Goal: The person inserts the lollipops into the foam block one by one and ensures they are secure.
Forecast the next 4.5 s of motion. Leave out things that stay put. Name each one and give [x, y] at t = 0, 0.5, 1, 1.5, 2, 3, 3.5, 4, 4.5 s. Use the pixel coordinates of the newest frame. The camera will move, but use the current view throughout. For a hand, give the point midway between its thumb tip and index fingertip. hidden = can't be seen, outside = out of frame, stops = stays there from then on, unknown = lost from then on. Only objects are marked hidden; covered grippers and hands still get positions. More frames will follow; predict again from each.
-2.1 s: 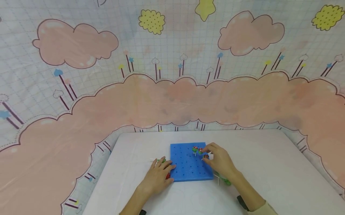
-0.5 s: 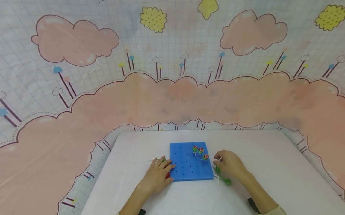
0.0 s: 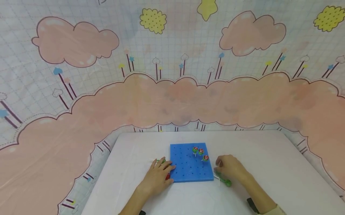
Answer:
green and red wrapped lollipop: [217, 171] [217, 171] [217, 170] [217, 168] [217, 164] [216, 159] [214, 158] [211, 157] [208, 156]
right hand: [212, 168] [212, 169] [211, 169] [211, 166] [211, 163] [210, 159] [209, 159] [206, 157] [202, 156]

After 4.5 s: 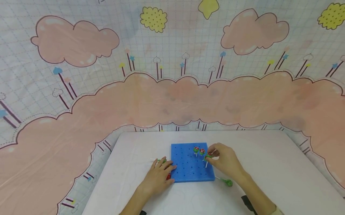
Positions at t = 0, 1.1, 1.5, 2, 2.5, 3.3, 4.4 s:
green and red wrapped lollipop: [209, 156] [204, 153] [202, 152] [201, 152] [200, 152] [200, 152] [199, 155]
right hand: [204, 156] [198, 153] [196, 153] [195, 153] [194, 154] stops

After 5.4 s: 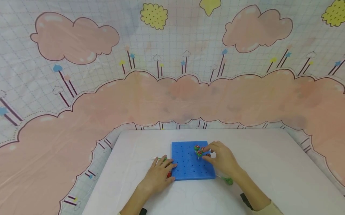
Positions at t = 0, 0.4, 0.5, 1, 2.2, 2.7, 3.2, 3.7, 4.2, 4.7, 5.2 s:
green and red wrapped lollipop: [229, 181] [229, 181] [229, 181] [229, 181] [230, 181] [229, 177] [229, 171] [228, 166] [226, 163] [222, 161] [217, 156]
right hand: [200, 155] [204, 159] [207, 160] [215, 168] [223, 183] [224, 179] [223, 173] [223, 167] [222, 164] [218, 162] [213, 158]

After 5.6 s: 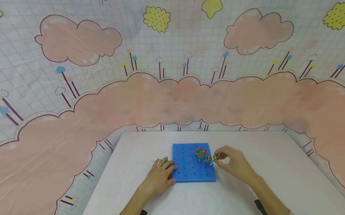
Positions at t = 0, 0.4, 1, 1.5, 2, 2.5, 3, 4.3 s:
green and red wrapped lollipop: [216, 158] [212, 157] [209, 159] [208, 161] [207, 162] stops
right hand: [211, 158] [208, 159] [205, 161] [203, 162] [202, 164] [201, 165] [201, 164] [206, 167]

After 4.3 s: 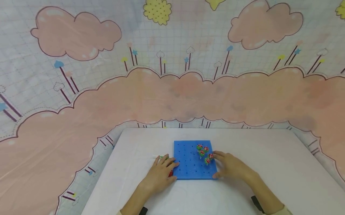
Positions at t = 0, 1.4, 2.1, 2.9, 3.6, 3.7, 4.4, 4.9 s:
green and red wrapped lollipop: [165, 158] [166, 157] [165, 155] [164, 146] [175, 147] [176, 147] [179, 151] [179, 153]
left hand: [174, 169] [165, 156] [164, 158] [164, 148] [175, 148] [176, 148] [178, 152] [178, 153]

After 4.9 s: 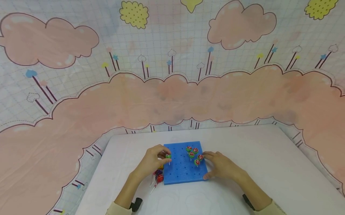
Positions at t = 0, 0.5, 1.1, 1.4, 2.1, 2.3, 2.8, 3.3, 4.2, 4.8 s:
yellow wrapped lollipop: [161, 168] [161, 168] [161, 168] [161, 168] [160, 165] [161, 165] [161, 165] [159, 163] [158, 150] [161, 144]
left hand: [167, 157] [167, 159] [168, 160] [167, 156] [159, 165] [159, 165] [160, 166] [159, 165] [157, 151] [159, 145]

